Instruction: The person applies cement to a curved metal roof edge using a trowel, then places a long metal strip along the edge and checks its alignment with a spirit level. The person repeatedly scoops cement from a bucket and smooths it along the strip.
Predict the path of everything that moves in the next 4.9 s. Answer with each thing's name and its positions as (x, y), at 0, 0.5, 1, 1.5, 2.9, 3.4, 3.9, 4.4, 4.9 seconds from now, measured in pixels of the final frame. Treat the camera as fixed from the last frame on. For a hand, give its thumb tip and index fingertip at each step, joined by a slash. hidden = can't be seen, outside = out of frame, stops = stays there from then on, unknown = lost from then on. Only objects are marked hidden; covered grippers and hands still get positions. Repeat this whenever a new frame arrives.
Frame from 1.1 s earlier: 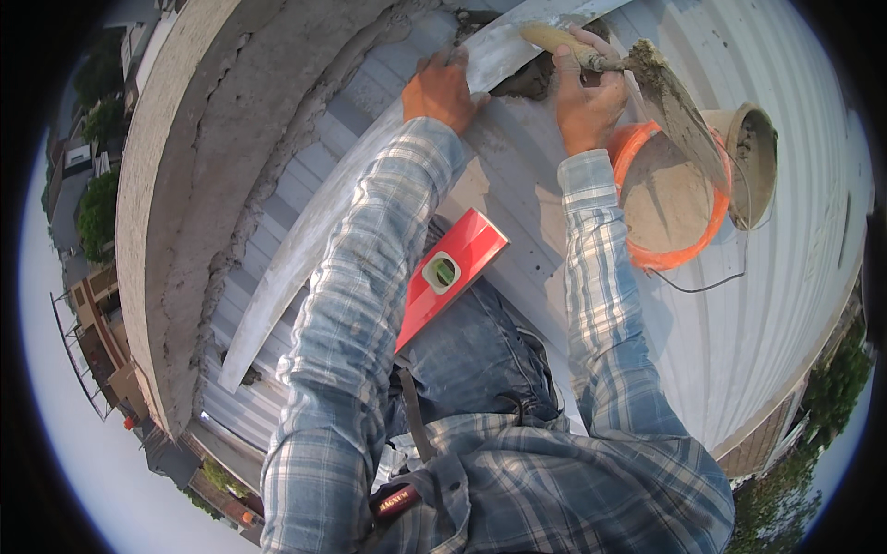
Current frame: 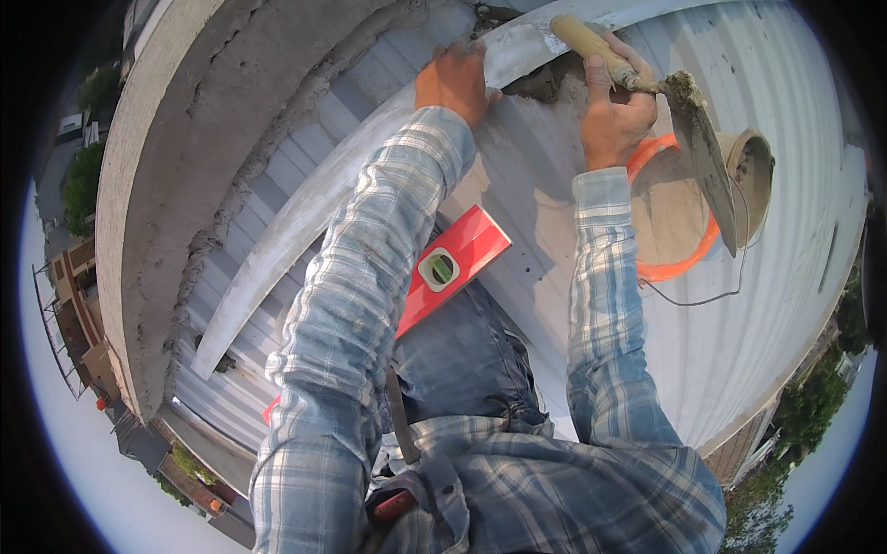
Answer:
wooden-handled trowel: (679, 105) (647, 93) (648, 78) (623, 53) (661, 145) (636, 175) (651, 129) (645, 97) (669, 135)
long metal strip: (322, 191) (318, 198) (315, 199) (314, 199) (319, 199) (318, 189) (311, 199) (310, 206) (317, 194)
right hand: (581, 55)/(599, 42) (569, 63)/(587, 49) (551, 46)/(569, 30) (545, 40)/(562, 24) (586, 90)/(610, 78) (566, 140)/(589, 121) (565, 76)/(587, 63) (551, 54)/(570, 41) (590, 87)/(615, 76)

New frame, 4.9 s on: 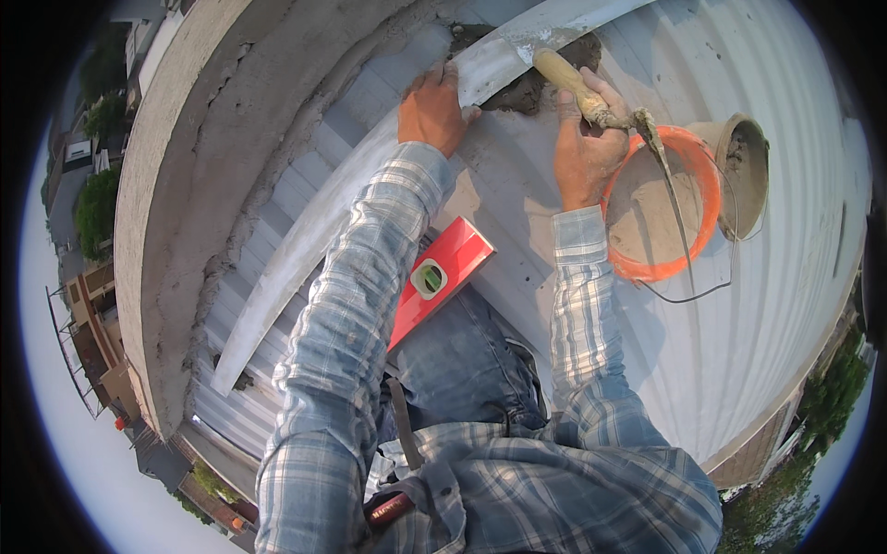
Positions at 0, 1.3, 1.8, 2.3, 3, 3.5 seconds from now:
wooden-handled trowel: (643, 127) (582, 189) (589, 141) (500, 149) (503, 149) (484, 145)
long metal strip: (319, 216) (319, 205) (287, 205) (272, 217) (269, 223) (268, 225)
left hand: (474, 110)/(450, 64) (459, 107)/(448, 60) (433, 80)/(411, 33) (429, 71)/(407, 25) stops
right hand: (558, 90)/(583, 76) (517, 173)/(536, 155) (520, 167)/(529, 155) (498, 167)/(485, 168) (497, 173)/(489, 180) (490, 160)/(478, 166)

